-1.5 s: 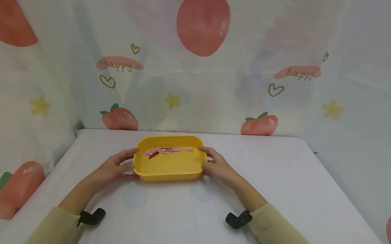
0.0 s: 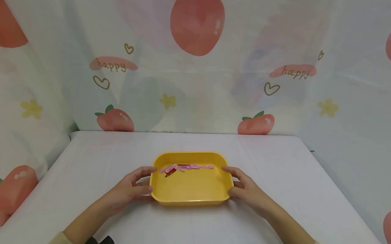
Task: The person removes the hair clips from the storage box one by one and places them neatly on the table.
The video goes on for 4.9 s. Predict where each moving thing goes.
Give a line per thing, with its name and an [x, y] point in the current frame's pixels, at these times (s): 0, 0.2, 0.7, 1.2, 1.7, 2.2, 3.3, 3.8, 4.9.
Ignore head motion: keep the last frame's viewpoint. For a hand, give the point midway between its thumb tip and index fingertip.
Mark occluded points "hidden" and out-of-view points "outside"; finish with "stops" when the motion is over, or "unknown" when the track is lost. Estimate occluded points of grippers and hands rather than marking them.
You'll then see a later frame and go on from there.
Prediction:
light pink hair clip: hidden hidden hidden hidden [199, 167] [203, 160] [239, 148] [239, 157] hidden
left hand: [164, 177] [165, 177] [169, 172] stops
right hand: [231, 179] [232, 178] [207, 167] [203, 170] [204, 171] [207, 161] [244, 143] [243, 152] [240, 151]

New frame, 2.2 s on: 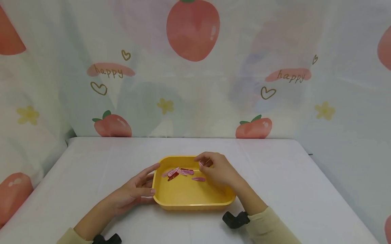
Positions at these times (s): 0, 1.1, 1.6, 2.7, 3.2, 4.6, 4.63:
light pink hair clip: [201, 165] [236, 152] [237, 161] hidden hidden [235, 168] [235, 168]
right hand: [205, 165] [241, 146] [241, 156] [238, 155] [218, 156] [203, 178] [203, 179]

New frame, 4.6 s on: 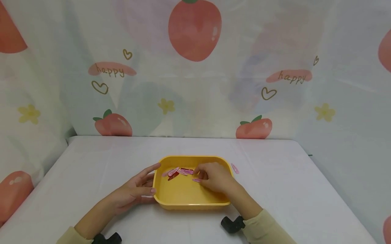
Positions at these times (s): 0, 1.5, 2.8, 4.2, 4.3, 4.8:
bright pink hair clip: [197, 180] [215, 157] [237, 155] [241, 166] stops
right hand: [203, 178] [218, 152] [241, 150] [238, 153] [234, 152] [216, 163]

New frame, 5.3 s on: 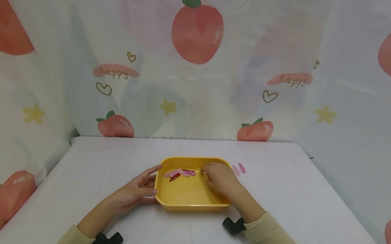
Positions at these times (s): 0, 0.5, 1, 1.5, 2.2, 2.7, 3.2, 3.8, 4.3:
light pink hair clip: [206, 174] [207, 173] [209, 172] [220, 160] [236, 154] [243, 155] [248, 161] [247, 166] [248, 167]
right hand: [211, 176] [208, 175] [209, 163] [224, 155] [240, 148] [248, 150] [251, 156] [251, 161] [251, 160]

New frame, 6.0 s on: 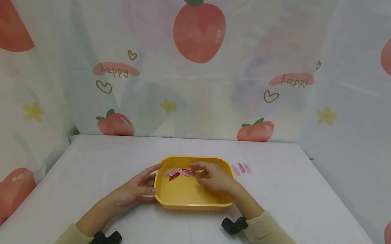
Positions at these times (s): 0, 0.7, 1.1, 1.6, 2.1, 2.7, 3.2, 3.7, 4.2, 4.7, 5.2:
bright pink hair clip: [190, 173] [194, 179] [194, 183] [193, 178] [197, 170] [198, 172] [202, 169] [209, 160] [230, 151] [240, 151] [250, 156]
dark red hair clip: [187, 169] [189, 176] [190, 180] [192, 183] stops
right hand: [200, 173] [199, 182] [199, 183] [199, 178] [202, 169] [202, 165] [205, 158] [213, 155] [234, 144] [245, 145] [255, 148]

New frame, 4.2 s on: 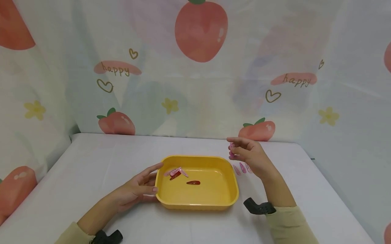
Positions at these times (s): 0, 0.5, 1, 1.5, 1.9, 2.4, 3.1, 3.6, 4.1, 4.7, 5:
bright pink hair clip: [232, 150] [242, 151] [251, 156] [254, 163] [254, 167] stops
dark red hair clip: [193, 182] [193, 182] [193, 182] [193, 182] [193, 182] [193, 182] [193, 182] [193, 182] [192, 182] [198, 191] hidden
right hand: [235, 144] [246, 144] [256, 148] [257, 156] [257, 161] [250, 151] [213, 159] [203, 169] [199, 179] stops

